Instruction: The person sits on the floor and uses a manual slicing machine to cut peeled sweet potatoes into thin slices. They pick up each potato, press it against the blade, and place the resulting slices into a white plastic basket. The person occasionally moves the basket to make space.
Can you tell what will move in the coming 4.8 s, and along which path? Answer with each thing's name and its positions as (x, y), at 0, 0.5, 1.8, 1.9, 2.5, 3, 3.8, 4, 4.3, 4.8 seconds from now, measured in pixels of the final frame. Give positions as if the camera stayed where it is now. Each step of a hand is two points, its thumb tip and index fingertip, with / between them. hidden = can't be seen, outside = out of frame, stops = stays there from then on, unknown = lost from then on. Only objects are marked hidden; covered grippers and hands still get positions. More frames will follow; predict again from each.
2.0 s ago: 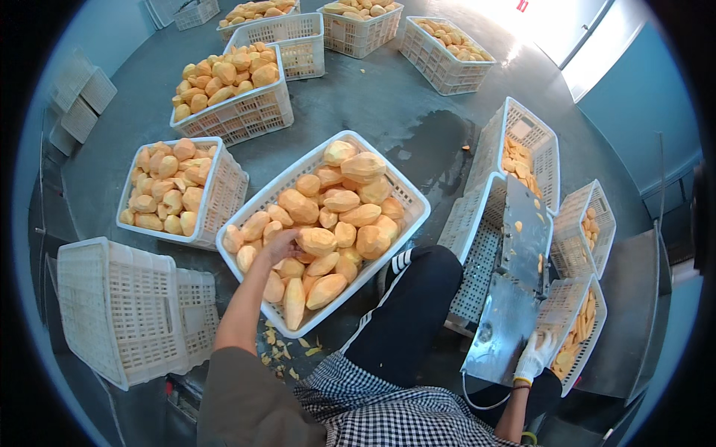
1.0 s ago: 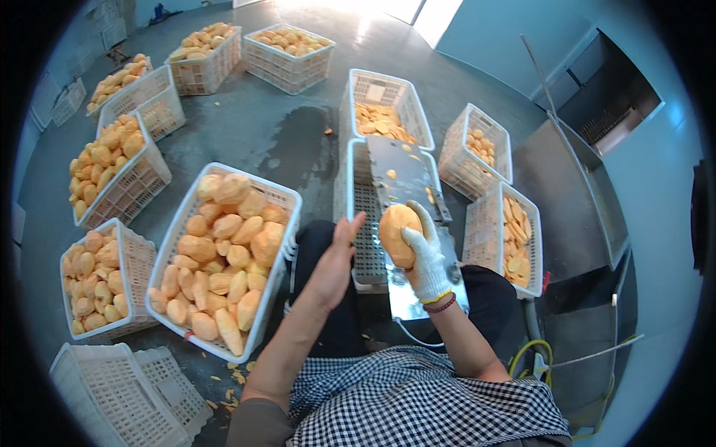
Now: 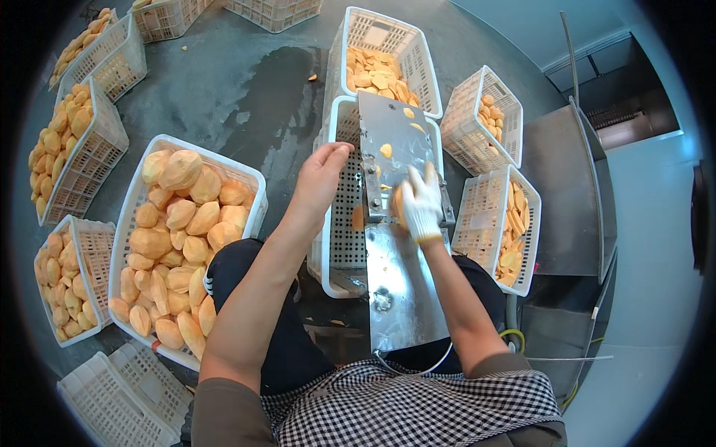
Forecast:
peeled oval sweet potato: (403, 201) (399, 185) hidden hidden hidden hidden hidden hidden hidden hidden
peeled pale yellow sweet potato: hidden hidden hidden (199, 282) (346, 200) (403, 187) (398, 192) (404, 177) hidden hidden
left hand: (341, 148)/(354, 150) (330, 147)/(345, 149) (190, 222)/(186, 212) (200, 273)/(187, 267) (331, 219)/(314, 171) (341, 158)/(335, 147) (331, 156)/(337, 153) (340, 156)/(347, 155) (342, 159)/(350, 156) (310, 163)/(319, 155)
right hand: (409, 189)/(412, 175) (401, 177)/(404, 161) (407, 166)/(404, 151) (404, 163)/(405, 148) (349, 218)/(366, 160) (406, 175)/(406, 165) (421, 206)/(422, 187) (394, 182)/(389, 172) (407, 220)/(416, 197) (401, 180)/(401, 161)

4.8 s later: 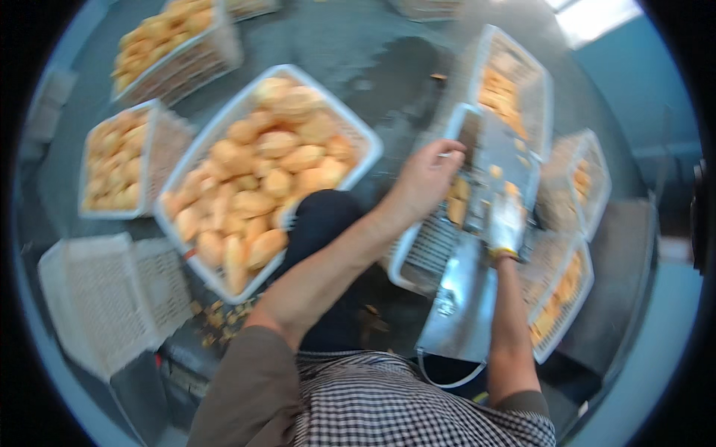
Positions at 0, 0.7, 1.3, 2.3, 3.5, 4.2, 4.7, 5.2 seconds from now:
slender peeled sweet potato: hidden (259, 182) (484, 299) (495, 247) hidden hidden hidden hidden
peeled orange sweet potato: (276, 143) (276, 143) (276, 143) (276, 143) (478, 175) (507, 206) (507, 210) hidden
left hand: (449, 152)/(456, 149) (260, 198)/(262, 185) (481, 220)/(484, 186) (483, 196)/(478, 183) (465, 156)/(475, 152) (473, 158)/(480, 179) (480, 163)/(486, 178) (456, 127)/(468, 134)
right hand: (495, 206)/(502, 189) (529, 185)/(527, 176) (480, 305)/(490, 289) (494, 235)/(503, 223) (460, 195)/(497, 151) (505, 202)/(512, 193) (506, 213)/(510, 206) (498, 223)/(514, 213)

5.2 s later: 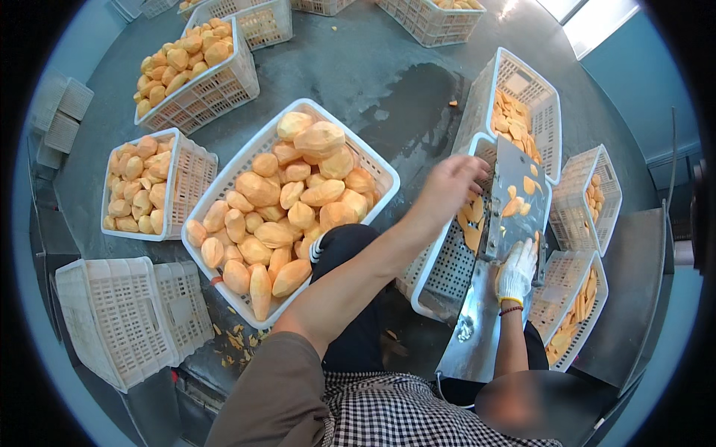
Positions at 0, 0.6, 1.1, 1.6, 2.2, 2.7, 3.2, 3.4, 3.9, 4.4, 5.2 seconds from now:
large ridged peeled sweet potato: (320, 140) (318, 142) (516, 285) (525, 242) (518, 240) (513, 243) (515, 246) (502, 281) (508, 245) (512, 216) (505, 273)
left hand: (472, 162)/(483, 168) (327, 155)/(313, 127) (497, 298)/(526, 252) (513, 232)/(507, 210) (510, 210)/(504, 201) (511, 206)/(505, 201) (510, 203)/(506, 203) (510, 206)/(506, 207) (507, 193)/(505, 191) (246, 183)/(227, 182) (266, 187)/(247, 173)
right hand: (514, 246)/(529, 236) (522, 198)/(525, 196) (527, 289)/(519, 260) (521, 237)/(534, 230) (523, 234)/(528, 232) (505, 270)/(515, 253) (515, 240)/(525, 229) (504, 276)/(517, 260) (513, 213)/(514, 211) (530, 197)/(521, 194) (505, 260)/(522, 246)

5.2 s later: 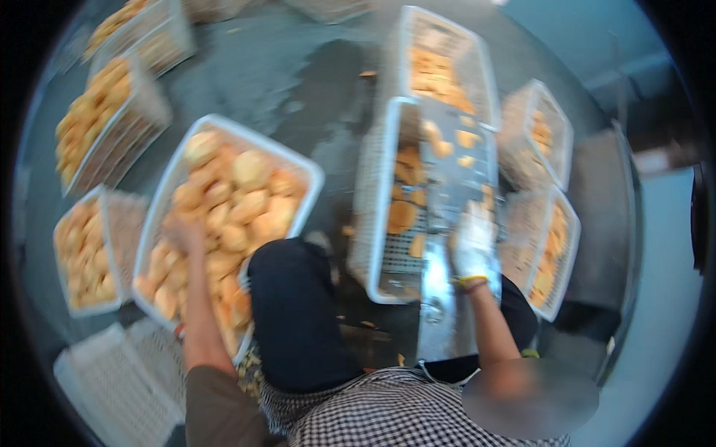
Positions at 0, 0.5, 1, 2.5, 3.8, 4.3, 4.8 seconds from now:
small round peeled sweet potato: (188, 198) (170, 220) (209, 209) (465, 236) (453, 188) hidden hidden
tapered peeled sweet potato: (249, 206) (249, 206) (249, 206) (249, 206) (242, 200) (479, 261) (463, 199)
left hand: (196, 216)/(175, 208) (190, 225)/(167, 220) (221, 202)/(223, 191) (418, 177)/(433, 177) (236, 193)/(245, 188) (454, 186)/(441, 150) (430, 159)/(420, 149)
right hand: (458, 226)/(473, 207) (461, 174)/(464, 161) (461, 163)/(465, 147) (473, 218)/(473, 200) (463, 167)/(467, 153) (484, 271)/(490, 242) (465, 187)/(469, 182)

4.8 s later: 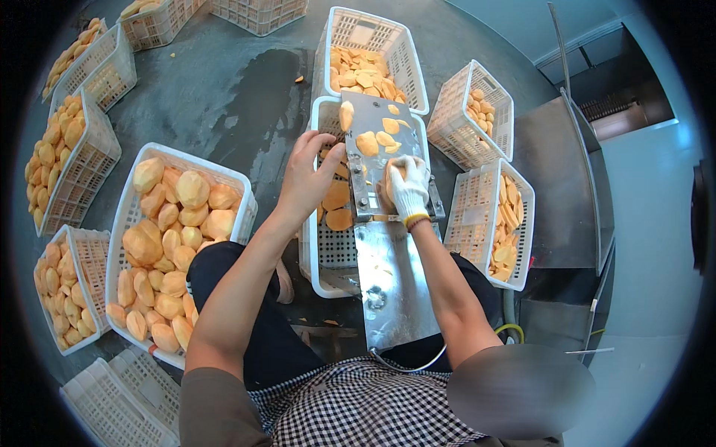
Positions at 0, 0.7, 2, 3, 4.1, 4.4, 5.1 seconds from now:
tapered peeled sweet potato: (394, 183) (393, 223) hidden hidden hidden hidden hidden
plump yellow peeled sweet potato: (174, 283) (174, 283) (158, 276) (406, 173) (403, 228) hidden hidden
left hand: (339, 148)/(332, 141) (335, 140)/(333, 140) (148, 259)/(169, 248) (335, 155)/(348, 170) (318, 149)/(334, 158) (337, 152)/(349, 164) (199, 330)/(186, 329)
right hand: (394, 171)/(399, 166) (393, 204)/(394, 186) (365, 204)/(353, 169) (409, 170)/(410, 160) (402, 224)/(405, 201) (398, 197)/(412, 178) (400, 152)/(404, 140)

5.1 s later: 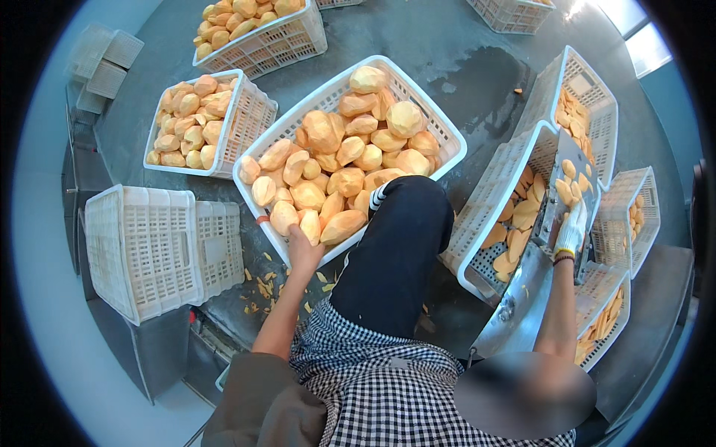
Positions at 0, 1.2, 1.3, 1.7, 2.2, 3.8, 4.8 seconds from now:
long narrow peeled sweet potato: (310, 227) (544, 302) (559, 260) (537, 295) (537, 288) hidden hidden
large oblong peeled sweet potato: (342, 227) (342, 227) (342, 227) (342, 227) (342, 227) (508, 247) (560, 253)
left hand: (318, 234)/(305, 226) (543, 199)/(548, 224) (538, 181)/(545, 202) (547, 169)/(553, 185) (554, 162)/(559, 179) (532, 261)/(538, 191) (558, 192)/(551, 190)
right hand: (575, 207)/(581, 200) (542, 301)/(558, 289) (558, 259)/(563, 246) (542, 294)/(553, 276) (537, 290)/(552, 277) (557, 260)/(528, 227) (560, 251)/(572, 242)

